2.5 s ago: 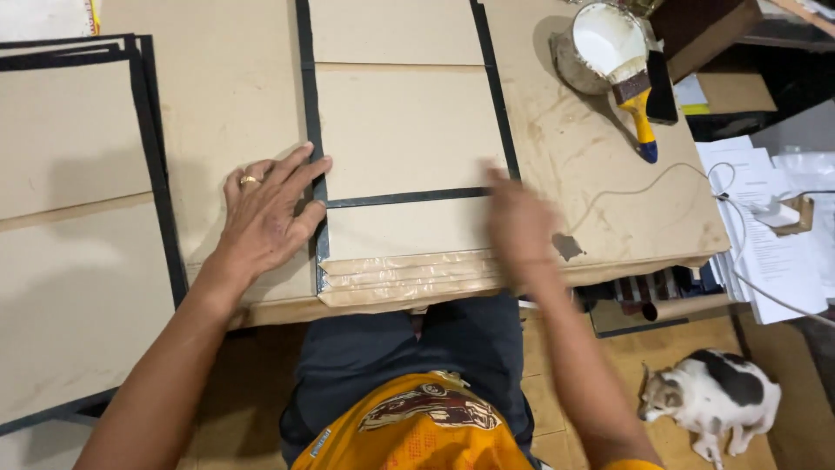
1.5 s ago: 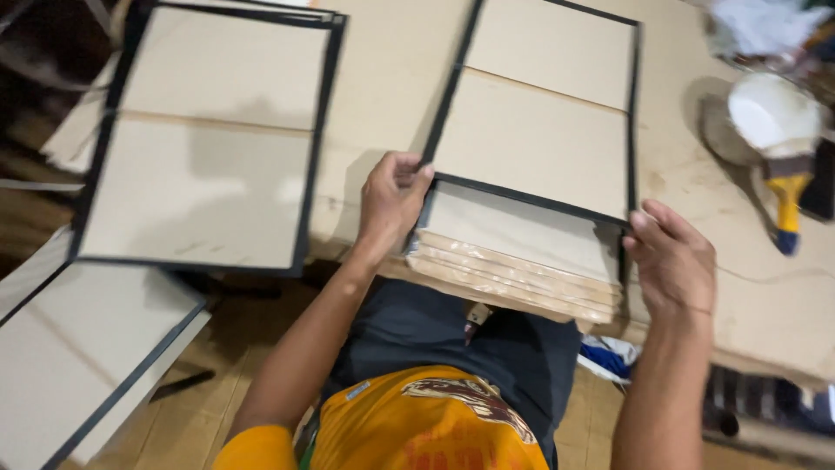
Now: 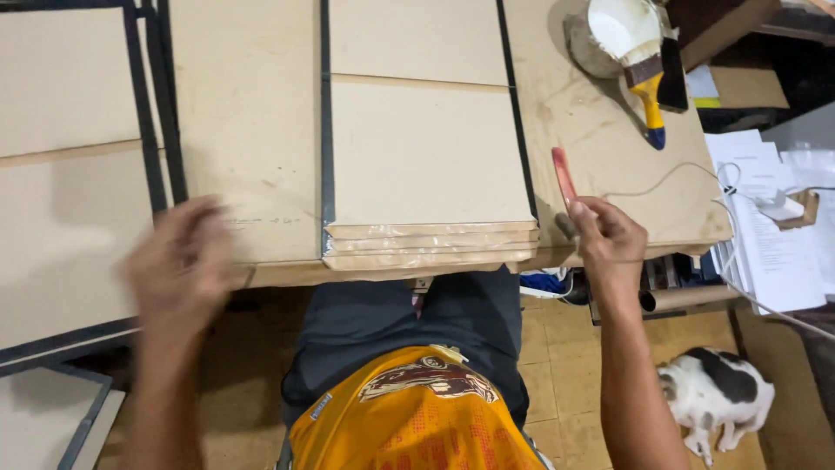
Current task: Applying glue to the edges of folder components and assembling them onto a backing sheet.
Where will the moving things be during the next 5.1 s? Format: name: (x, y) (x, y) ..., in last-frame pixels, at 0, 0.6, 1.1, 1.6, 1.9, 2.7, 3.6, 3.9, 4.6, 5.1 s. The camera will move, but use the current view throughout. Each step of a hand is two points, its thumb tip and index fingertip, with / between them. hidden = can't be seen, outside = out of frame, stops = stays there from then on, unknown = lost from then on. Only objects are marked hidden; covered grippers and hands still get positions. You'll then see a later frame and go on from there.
black-edged cardboard folder cover: (419, 82) (423, 85) (417, 67) (416, 70) (431, 66) (441, 73) (451, 94) (464, 222) (415, 42) (415, 48)
left hand: (213, 219)/(206, 202) (333, 196)/(327, 178) (312, 174)/(290, 142) (308, 173)/(296, 146) (324, 169)/(327, 143) (338, 207)/(350, 210) (347, 144)/(309, 151) (326, 215)/(316, 222) (376, 164)/(356, 110) (465, 185)/(466, 146)
right hand: (567, 205)/(573, 196) (542, 206)/(548, 196) (514, 215)/(509, 207) (513, 220)/(503, 214) (544, 158)/(559, 133) (526, 166)/(545, 137) (526, 154)/(547, 163) (546, 163)/(545, 161) (567, 160)/(580, 151) (552, 205)/(567, 176)

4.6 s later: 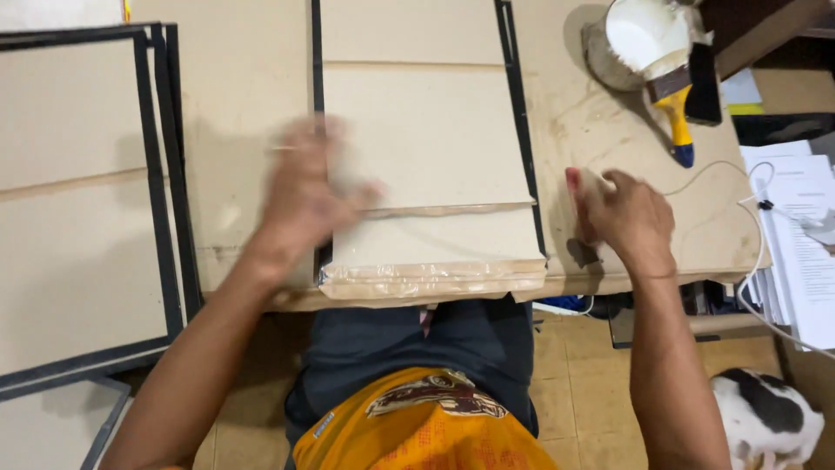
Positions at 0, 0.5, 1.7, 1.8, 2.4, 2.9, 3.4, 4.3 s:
black-edged cardboard folder cover: (415, 65) (418, 69) (415, 65) (414, 66) (415, 67) (410, 65) (406, 65) (397, 71)
flat red creasing tool: (577, 195) (574, 208) (488, 207) (487, 198) (470, 185) (417, 212) (451, 186) (344, 228)
left hand: (374, 192)/(354, 137) (469, 209)/(472, 168) (456, 200)/(463, 167) (453, 199)/(463, 169) (428, 202)/(431, 164) (406, 204)/(410, 167) (382, 209)/(387, 171) (333, 213)/(347, 174)
right hand: (582, 182)/(597, 171) (565, 228)/(582, 197) (507, 230)/(492, 196) (503, 230)/(490, 194) (492, 223)/(474, 179) (463, 239)/(443, 194) (476, 210)/(464, 171) (409, 240)/(389, 192)

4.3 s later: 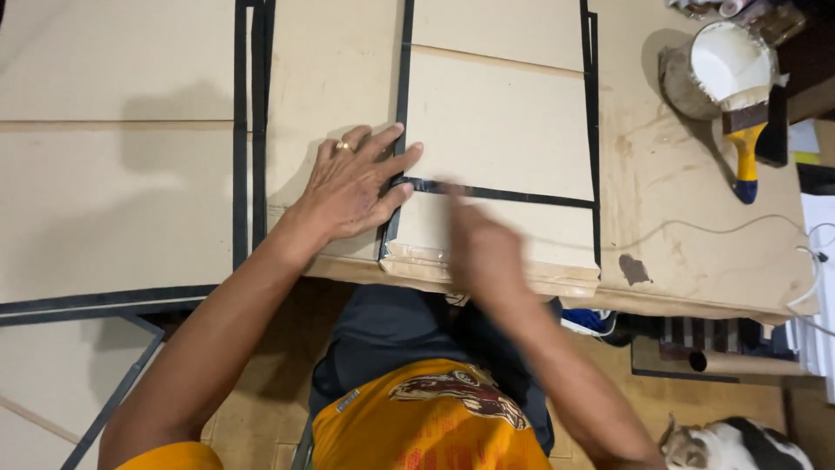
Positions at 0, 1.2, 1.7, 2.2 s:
black-edged cardboard folder cover: (496, 59) (504, 56) (506, 59) (496, 41)
flat red creasing tool: (454, 195) (563, 181) (402, 178) (645, 205)
left hand: (405, 188)/(421, 153) (395, 185)/(408, 140) (396, 183)/(410, 140) (364, 142)/(375, 112)
right hand: (470, 226)/(458, 176) (559, 206)/(562, 170) (424, 215)/(415, 170) (645, 209)/(655, 194)

